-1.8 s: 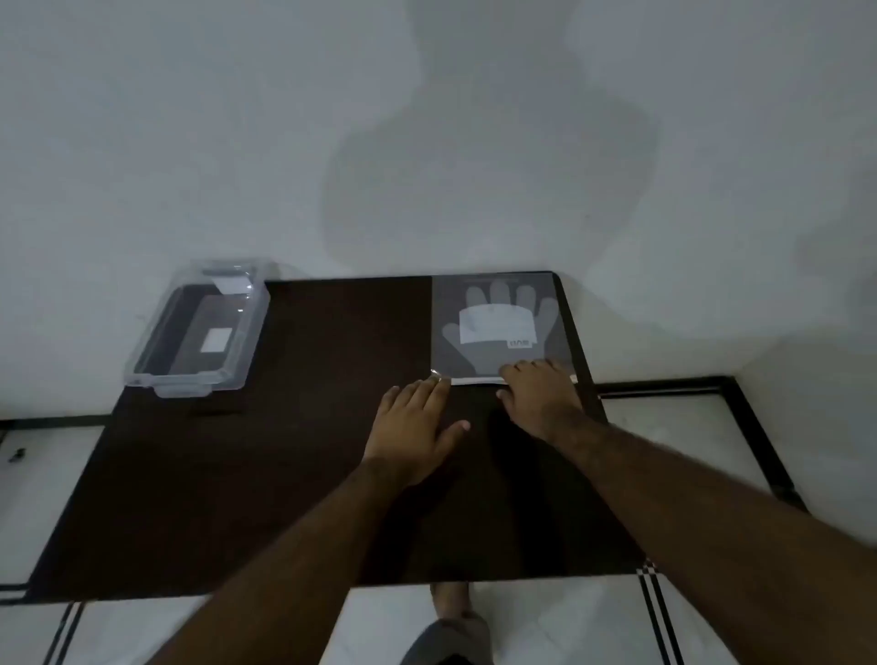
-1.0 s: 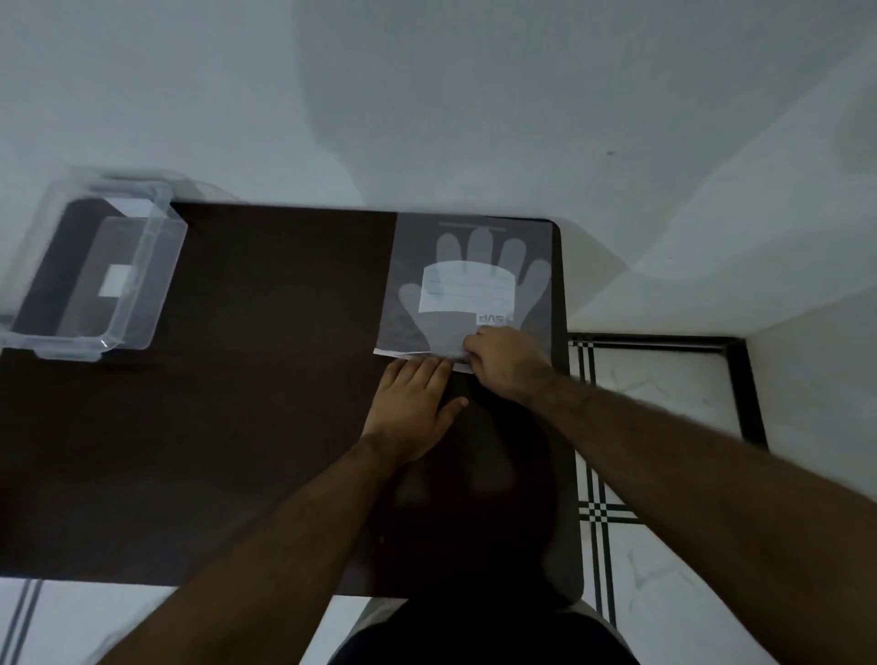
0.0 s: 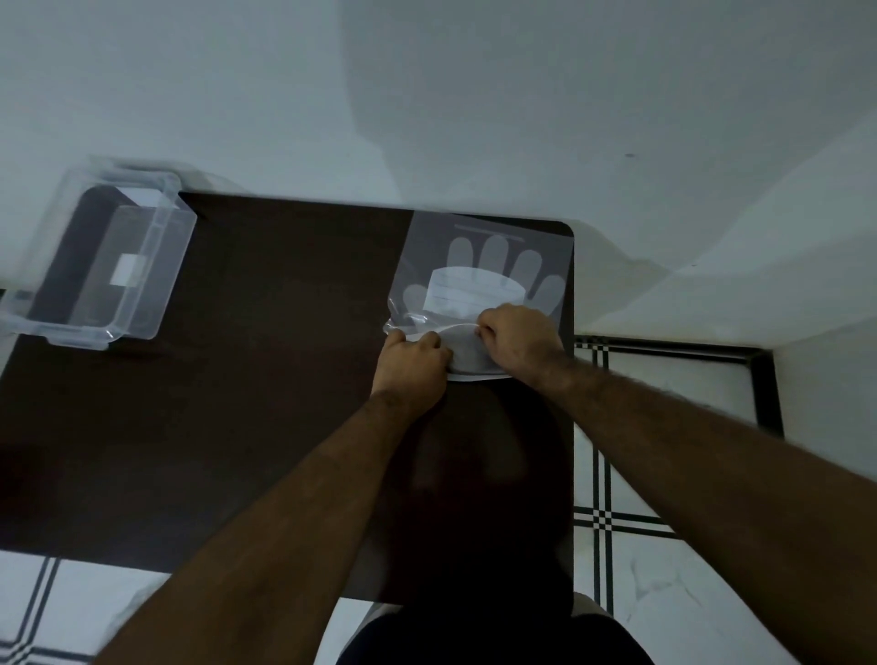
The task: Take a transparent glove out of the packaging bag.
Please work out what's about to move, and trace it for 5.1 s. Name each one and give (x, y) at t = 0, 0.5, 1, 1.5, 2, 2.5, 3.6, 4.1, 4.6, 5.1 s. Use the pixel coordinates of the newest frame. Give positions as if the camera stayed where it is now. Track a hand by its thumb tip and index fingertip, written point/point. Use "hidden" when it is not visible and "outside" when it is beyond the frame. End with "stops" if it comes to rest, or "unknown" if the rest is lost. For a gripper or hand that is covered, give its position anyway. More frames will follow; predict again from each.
transparent plastic glove: (481, 302) (479, 302) (461, 332) (452, 406) (440, 465) stops
plastic packaging bag with white label: (480, 293) (476, 294) (469, 296) (451, 306) stops
left hand: (443, 362)/(445, 357) (442, 362)/(443, 349) (432, 394)/(435, 385) (409, 471)/(414, 461) (392, 551)/(396, 540) (379, 585)/(383, 553) (320, 580)/(329, 549) (356, 554)/(362, 547) (390, 558)/(386, 542) (380, 562)/(379, 546)
right hand: (477, 325)/(483, 330) (453, 320)/(464, 307) (444, 324)/(450, 292) (441, 339)/(443, 293) (428, 379)/(434, 357) (419, 544)/(419, 509) (365, 564)/(375, 550) (385, 551)/(385, 546) (403, 549)/(399, 541) (412, 548)/(404, 545)

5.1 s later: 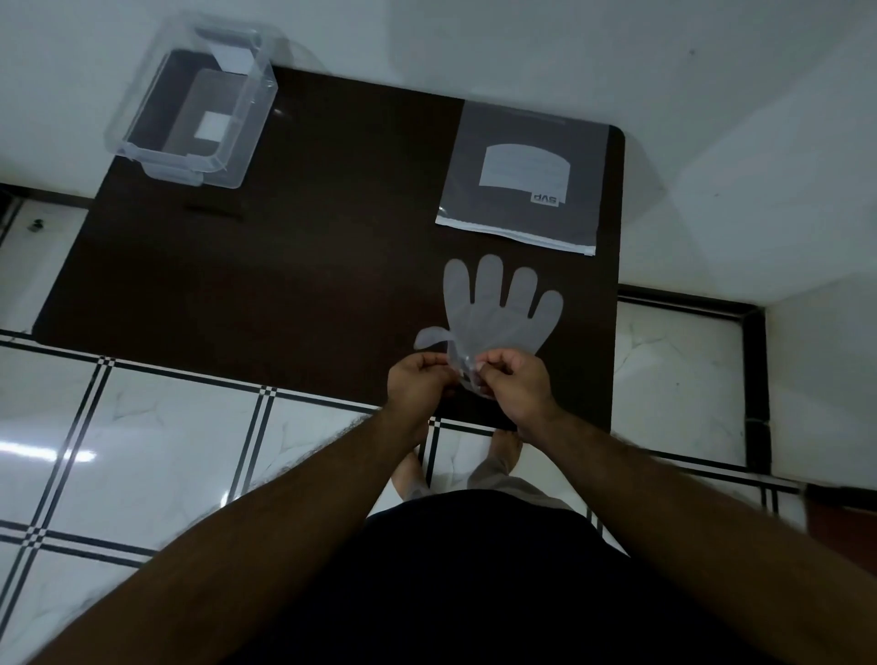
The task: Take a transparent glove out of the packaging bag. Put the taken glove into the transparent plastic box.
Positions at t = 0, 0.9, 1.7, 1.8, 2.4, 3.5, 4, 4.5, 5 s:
transparent plastic glove: (493, 326) (496, 324) (548, 275) (556, 272) (596, 190) (370, 36) outside outside outside
left hand: (454, 376)/(453, 365) (469, 386)/(469, 367) (510, 343)/(513, 331) (507, 346)/(513, 330) (530, 171)/(558, 66) outside outside outside outside
right hand: (483, 367)/(476, 364) (511, 341)/(509, 336) (585, 254)/(580, 251) (593, 241)/(588, 235) (583, 119)/(571, 109) outside outside outside outside

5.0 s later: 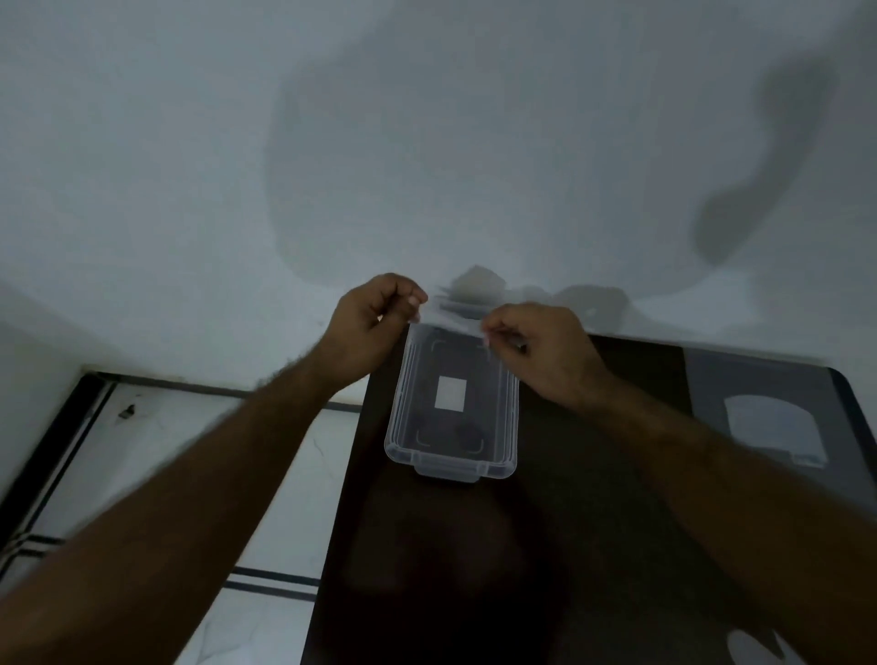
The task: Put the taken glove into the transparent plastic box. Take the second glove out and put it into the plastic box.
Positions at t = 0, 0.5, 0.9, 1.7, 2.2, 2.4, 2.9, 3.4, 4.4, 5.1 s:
transparent plastic glove: (459, 322) (466, 367) (460, 381) (456, 385) (456, 385) (457, 386) (462, 400) (462, 400) (462, 400) hidden
transparent plastic glove: (761, 650) (761, 650) (761, 650) (761, 650) (761, 650) (761, 650) (761, 650) (761, 650) outside (693, 529)
left hand: (407, 303)/(418, 304) (429, 400)/(438, 395) (413, 423)/(430, 411) (417, 418)/(420, 405) (418, 399)/(429, 380) (423, 393)/(435, 375) (576, 582)/(574, 558) outside outside (719, 560)/(720, 559)
right hand: (492, 338)/(484, 327) (476, 427)/(474, 423) (473, 453)/(462, 441) (474, 424)/(457, 407) (483, 420)/(480, 399) (486, 412)/(484, 401) (634, 602)/(608, 571) outside outside (866, 564)/(852, 545)

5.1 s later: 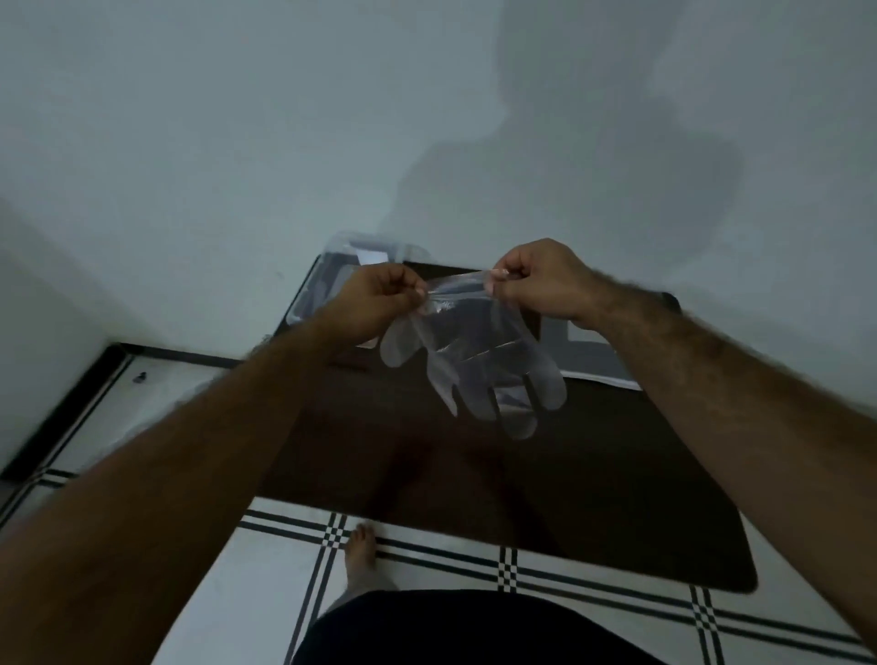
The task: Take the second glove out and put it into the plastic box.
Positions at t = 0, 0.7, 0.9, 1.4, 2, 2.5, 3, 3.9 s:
transparent plastic glove: (477, 350) (349, 257) (353, 226) (357, 229) (359, 289) (363, 297) stops
left hand: (418, 298)/(421, 300) (299, 203)/(307, 198) (300, 174)/(304, 175) (303, 224)/(307, 230) (325, 291)/(320, 293) (323, 308)/(326, 309) (332, 287)/(325, 292) (324, 312)/(333, 317)
right hand: (490, 288)/(494, 287) (352, 193)/(355, 191) (351, 174)/(353, 170) (355, 236)/(356, 234) (363, 306)/(365, 307) (366, 322)/(363, 325) (359, 320)/(364, 315) (350, 326)/(352, 327)

